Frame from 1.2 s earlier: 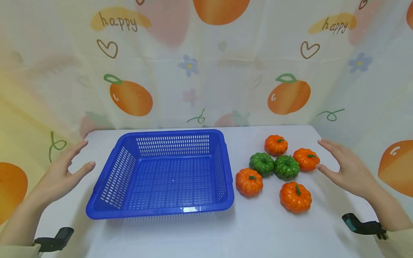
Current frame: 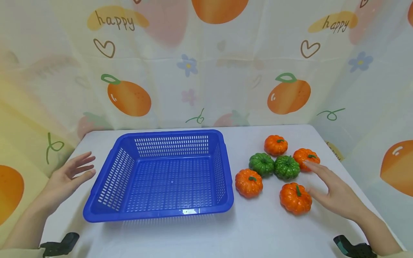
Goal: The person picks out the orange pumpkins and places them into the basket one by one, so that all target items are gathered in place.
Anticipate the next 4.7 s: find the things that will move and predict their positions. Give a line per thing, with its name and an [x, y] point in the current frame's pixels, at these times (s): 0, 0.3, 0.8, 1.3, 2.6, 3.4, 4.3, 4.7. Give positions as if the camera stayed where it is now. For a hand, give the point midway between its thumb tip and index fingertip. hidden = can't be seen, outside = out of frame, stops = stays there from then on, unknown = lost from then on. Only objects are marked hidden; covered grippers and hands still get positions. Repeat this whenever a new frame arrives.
orange pumpkin: [296, 199] [296, 199] [296, 199] [296, 199] [295, 199] [295, 195] [284, 182] [278, 176]
left hand: [91, 161] [94, 164] [98, 168] stops
right hand: [299, 176] [297, 181] [295, 188] [296, 191] [290, 196] [291, 193] [280, 181] [273, 175]

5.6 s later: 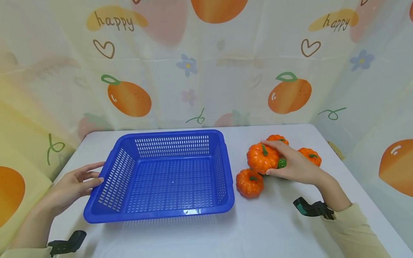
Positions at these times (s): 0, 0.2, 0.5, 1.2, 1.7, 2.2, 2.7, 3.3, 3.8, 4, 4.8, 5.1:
orange pumpkin: [263, 158] [258, 156] [252, 152] [232, 146] [219, 144] [205, 144] [192, 144] [177, 146] [171, 149] [169, 151] [162, 159] [162, 160]
right hand: [259, 157] [255, 156] [248, 152] [227, 145] [214, 143] [200, 143] [187, 143] [172, 145] [165, 148] [164, 149] [158, 156] [157, 159]

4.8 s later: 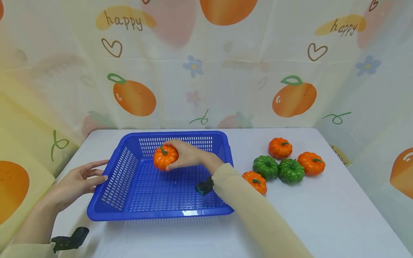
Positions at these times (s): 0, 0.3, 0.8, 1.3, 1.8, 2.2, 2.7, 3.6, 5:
orange pumpkin: [166, 158] [166, 160] [160, 163] [156, 167] stops
right hand: [161, 156] [161, 158] [156, 161] [152, 165] [149, 165] [148, 165] [148, 164] [149, 156] [167, 141]

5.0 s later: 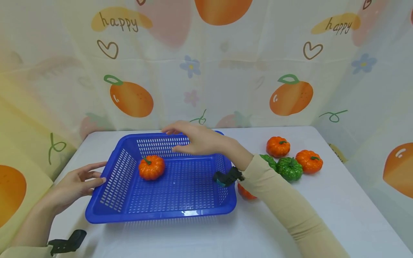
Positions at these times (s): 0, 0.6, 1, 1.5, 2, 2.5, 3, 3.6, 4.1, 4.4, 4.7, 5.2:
right hand: [164, 141] [187, 138] [202, 141] [219, 144] [234, 152] [244, 162] [248, 171] [249, 177] [247, 180] [245, 180] stops

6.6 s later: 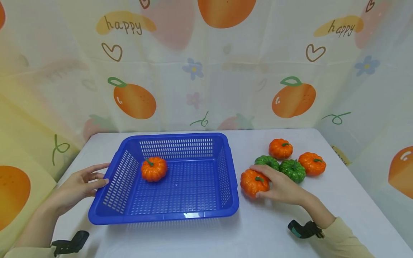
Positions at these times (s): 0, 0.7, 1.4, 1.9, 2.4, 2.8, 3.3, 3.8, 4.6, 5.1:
orange pumpkin: [255, 183] [254, 175] [250, 166] [250, 157] [246, 152] [240, 147] [231, 144] [223, 140] [207, 144] [198, 147]
right hand: [248, 181] [247, 173] [243, 165] [243, 157] [240, 151] [233, 146] [223, 143] [216, 139] [199, 141] [192, 145]

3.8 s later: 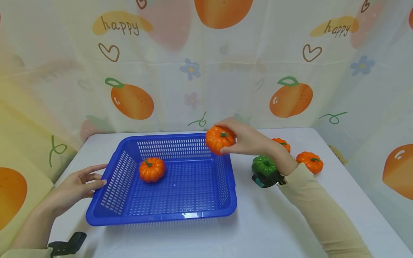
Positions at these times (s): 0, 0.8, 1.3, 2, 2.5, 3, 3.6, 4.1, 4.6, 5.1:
orange pumpkin: [221, 140] [205, 144] [196, 147] [190, 154] [188, 156] [187, 162] [187, 164] stops
right hand: [214, 139] [197, 141] [190, 145] [183, 152] [182, 154] [180, 159] [180, 162] stops

